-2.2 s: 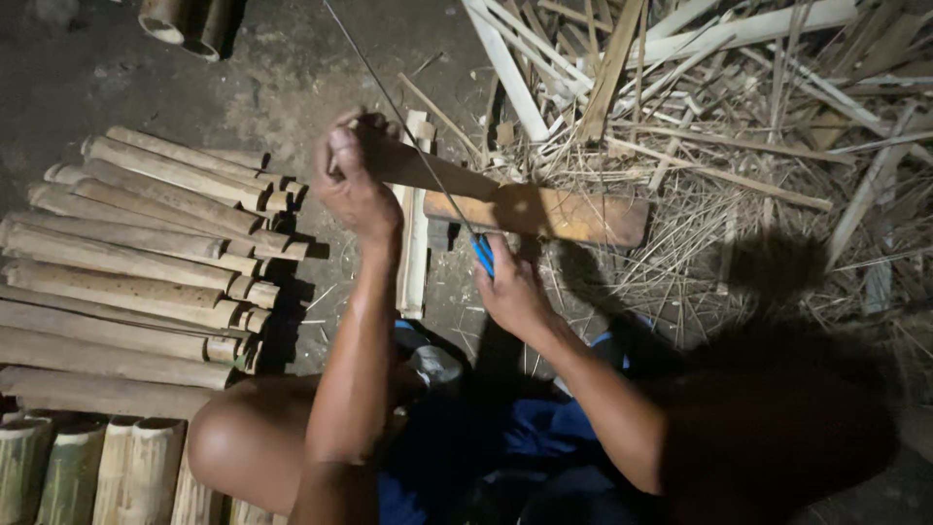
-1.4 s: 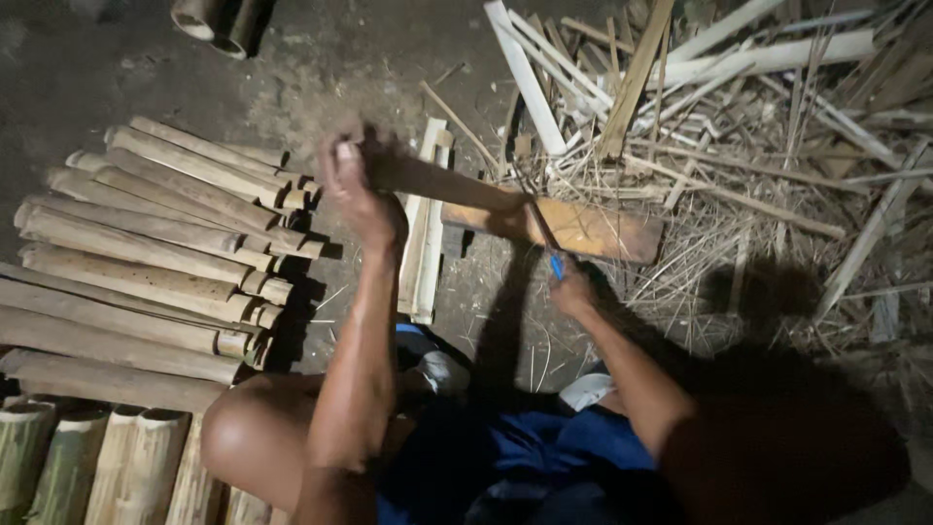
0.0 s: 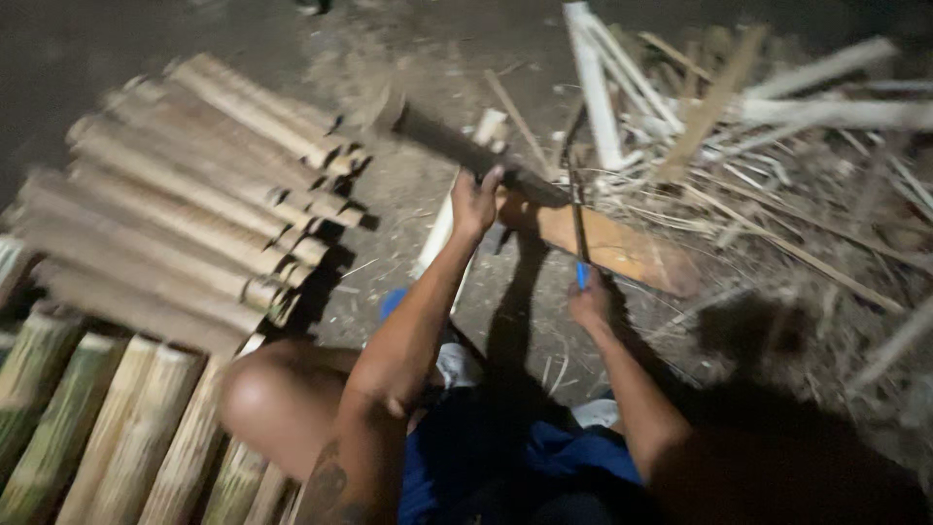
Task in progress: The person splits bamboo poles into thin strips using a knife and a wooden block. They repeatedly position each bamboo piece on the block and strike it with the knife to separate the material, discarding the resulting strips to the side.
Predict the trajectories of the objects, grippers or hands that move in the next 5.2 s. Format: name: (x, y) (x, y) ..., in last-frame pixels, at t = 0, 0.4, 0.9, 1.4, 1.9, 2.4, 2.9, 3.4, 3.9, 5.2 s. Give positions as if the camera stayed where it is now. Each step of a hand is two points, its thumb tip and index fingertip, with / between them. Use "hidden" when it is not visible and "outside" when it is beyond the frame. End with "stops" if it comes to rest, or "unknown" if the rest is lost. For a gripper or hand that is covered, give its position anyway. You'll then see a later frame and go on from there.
machete with blue handle: (579, 226) (468, 206) (409, 236) (453, 214) (529, 215) (628, 176) (711, 189) (712, 191) (705, 195) (687, 134)
bamboo slat with green stripe: (466, 150) (341, 162) (206, 199) (204, 231) stops
tan bamboo slat with dark patch: (452, 219) (452, 219) (452, 219) (452, 219) (468, 201) (518, 136) (684, 242) (693, 254) (700, 245) (694, 191)
left hand: (500, 157)/(486, 140) (419, 234)/(392, 233) (296, 224)/(256, 251) (443, 249)/(441, 247) (476, 261)/(469, 246) (526, 142)/(494, 108) (656, 254)/(664, 195) (666, 265)/(679, 207) (672, 259)/(680, 200) unknown
right hand: (574, 280)/(592, 260) (498, 274)/(506, 259) (449, 289)/(452, 271) (489, 275)/(493, 263) (546, 280)/(548, 275) (614, 269)/(623, 256) (692, 304)/(723, 264) (693, 312)/(721, 273) (701, 307)/(725, 287) (738, 225)/(750, 192)

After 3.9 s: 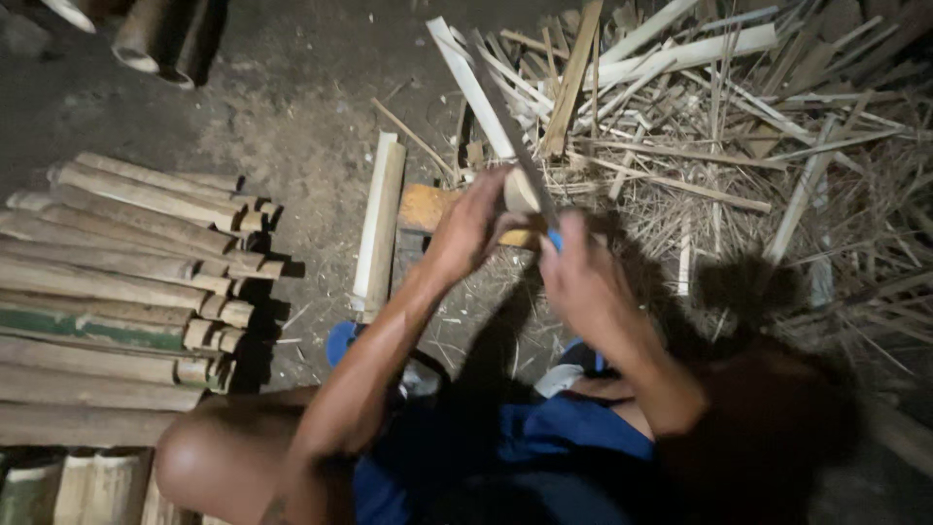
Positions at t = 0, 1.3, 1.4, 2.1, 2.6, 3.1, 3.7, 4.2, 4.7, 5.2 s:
machete with blue handle: (522, 157) (497, 112) (524, 88) (460, 141) (490, 188) (499, 202) (469, 209) (497, 232) (519, 200) (460, 198)
tan bamboo slat with dark patch: (518, 197) (495, 150) (507, 125) (493, 129) (541, 128) (532, 103) (377, 124) (469, 132) (458, 97) (354, 134)
long tan bamboo strip: hidden hidden hidden hidden hidden hidden (405, 124) (521, 129) (521, 109) (397, 141)
right hand: (550, 253)/(564, 230) (559, 177)/(563, 148) (585, 172)/(594, 152) (528, 191)/(536, 187) (520, 220)/(518, 188) (504, 223)/(516, 209) (471, 268)/(481, 256) (496, 262)/(501, 262) (512, 218)/(528, 191) (447, 271)/(456, 265)

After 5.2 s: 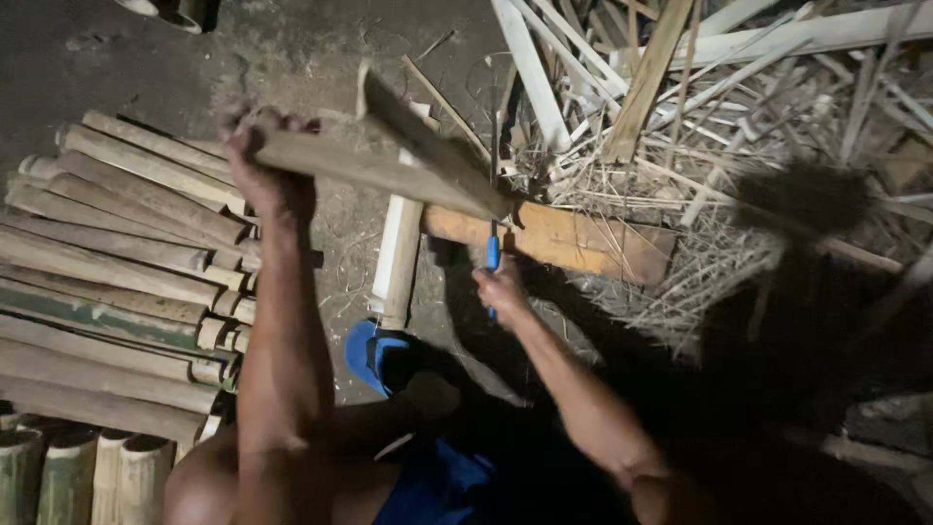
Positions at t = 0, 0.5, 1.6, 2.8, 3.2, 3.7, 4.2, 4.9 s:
machete with blue handle: (494, 190) (568, 169) (724, 94) (532, 224) (869, 60) (546, 154) (537, 232) (694, 207)
tan bamboo slat with dark patch: (372, 171) (515, 153) (473, 172) (499, 142) (504, 149) (508, 141) (502, 139) (464, 177)
long tan bamboo strip: (426, 143) (592, 152) (581, 206) (639, 169) (631, 143) (634, 136) (648, 142) (855, 260)
left hand: (246, 127)/(244, 102) (521, 103)/(534, 102) (477, 126)/(400, 71) (507, 86)/(478, 20) (522, 89)/(484, 29) (518, 98)/(494, 55) (509, 85)/(486, 34) (404, 125)/(378, 93)
right hand: (474, 273)/(484, 267) (565, 250)/(578, 232) (621, 205)/(638, 192) (543, 253)/(551, 250) (673, 161)/(697, 112) (552, 248)/(568, 225) (574, 258)/(581, 248) (674, 277)/(683, 262)

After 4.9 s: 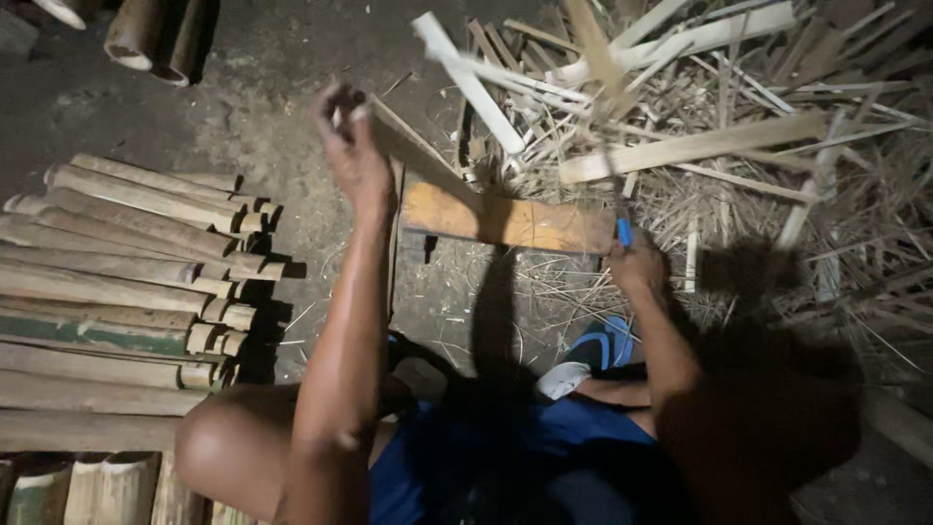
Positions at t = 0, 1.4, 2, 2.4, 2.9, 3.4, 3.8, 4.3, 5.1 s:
machete with blue handle: (618, 182) (498, 224) (509, 222) (435, 202) (511, 224) (443, 191) (507, 229) (508, 236) (489, 225)
tan bamboo slat with dark patch: (415, 153) (432, 188) (413, 187) (427, 173) (414, 169) (416, 160) (394, 169) (415, 141) (405, 197)
left hand: (363, 110)/(341, 89) (398, 149)/(400, 150) (336, 154)/(333, 146) (395, 168)/(392, 144) (392, 153)/(383, 149) (379, 138)/(376, 137) (408, 170)/(376, 161) (435, 171)/(425, 151) (349, 171)/(366, 168)
right hand: (612, 244)/(618, 231) (502, 253)/(510, 248) (511, 252)/(520, 252) (471, 259)/(475, 256) (518, 256)/(523, 256) (477, 245)/(478, 241) (522, 267)/(526, 278) (522, 274)/(521, 300) (490, 259)/(500, 260)

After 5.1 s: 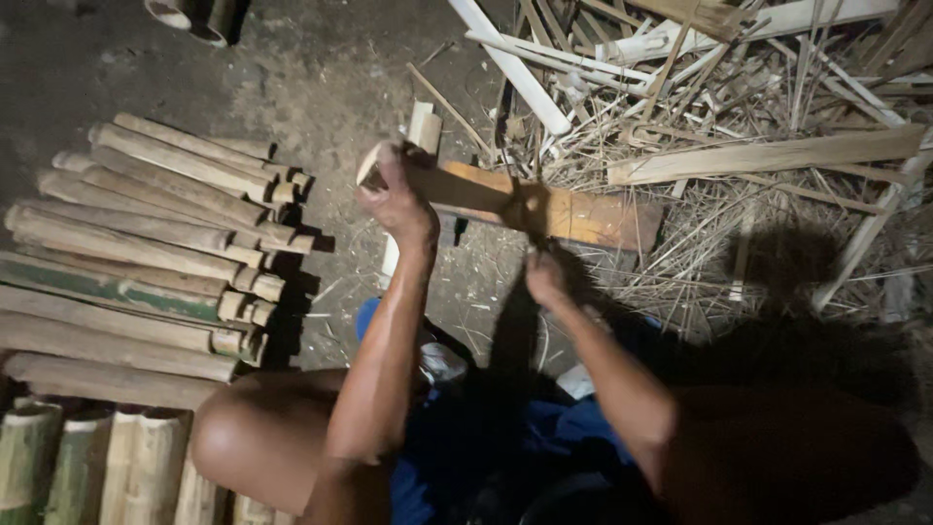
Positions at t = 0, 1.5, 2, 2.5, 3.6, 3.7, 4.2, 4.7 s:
machete with blue handle: (522, 211) (521, 210) (518, 198) (364, 248) (469, 179) (482, 161) (627, 147) (608, 146)
tan bamboo slat with dark patch: (442, 187) (430, 152) (372, 137) (206, 243) (157, 235) stops
plain tan bamboo slat: (415, 197) (415, 197) (415, 197) (415, 197) (389, 146) (374, 134) (528, 128) (578, 188)
left hand: (383, 151)/(401, 148) (411, 118)/(358, 108) (415, 145)/(388, 130) (314, 265)/(292, 280) (409, 227)/(386, 220) (419, 205)/(384, 193) (548, 151)/(519, 79) (595, 220)/(594, 145)
right hand: (520, 247)/(530, 249) (521, 240)/(527, 236) (529, 231)/(533, 255) (402, 275)/(413, 292) (485, 251)/(490, 257) (496, 249)/(503, 258) (616, 253)/(625, 226) (625, 262)/(632, 224)

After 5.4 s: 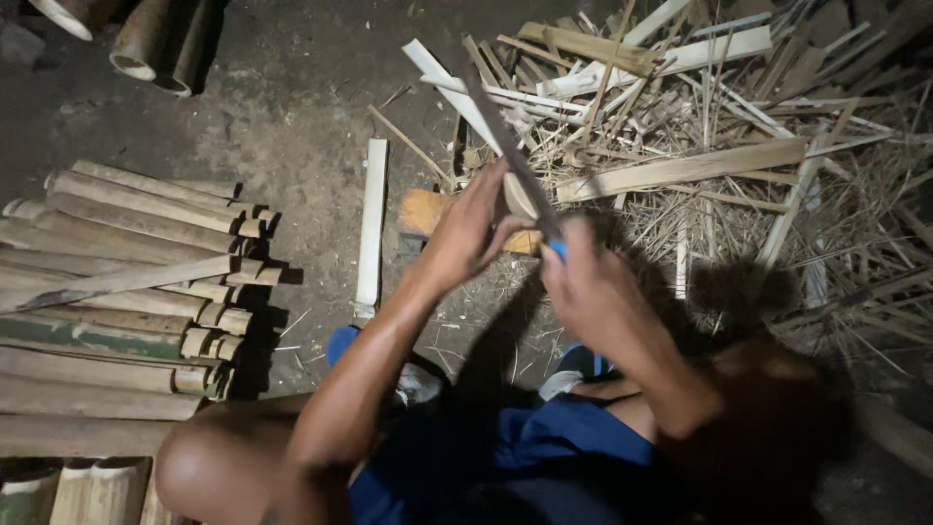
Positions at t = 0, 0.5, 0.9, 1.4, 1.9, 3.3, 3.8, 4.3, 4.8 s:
machete with blue handle: (518, 163) (521, 125) (536, 83) (463, 140) (475, 190) (471, 208) (490, 219) (532, 213) (497, 215)
plain tan bamboo slat: (518, 200) (503, 169) (512, 144) (482, 159) (534, 171) (391, 150) (419, 117) (394, 140) (452, 194)
pale bamboo strip: hidden hidden hidden hidden hidden (544, 103) (511, 87) (547, 101) (638, 126)
left hand: (532, 225)/(512, 158) (503, 213)/(470, 139) (430, 3)/(406, 3) (416, 32)/(384, 44) (432, 111)/(426, 110) (336, 95)/(334, 84) (423, 77)/(387, 41) (334, 85)/(331, 62) (447, 163)/(435, 159)
right hand: (548, 252)/(563, 235) (553, 221)/(575, 183) (573, 189)/(579, 175) (531, 193)/(536, 181) (521, 221)/(521, 196) (480, 268)/(484, 263) (490, 232)/(498, 220) (537, 262)/(542, 247) (524, 277)/(524, 285)

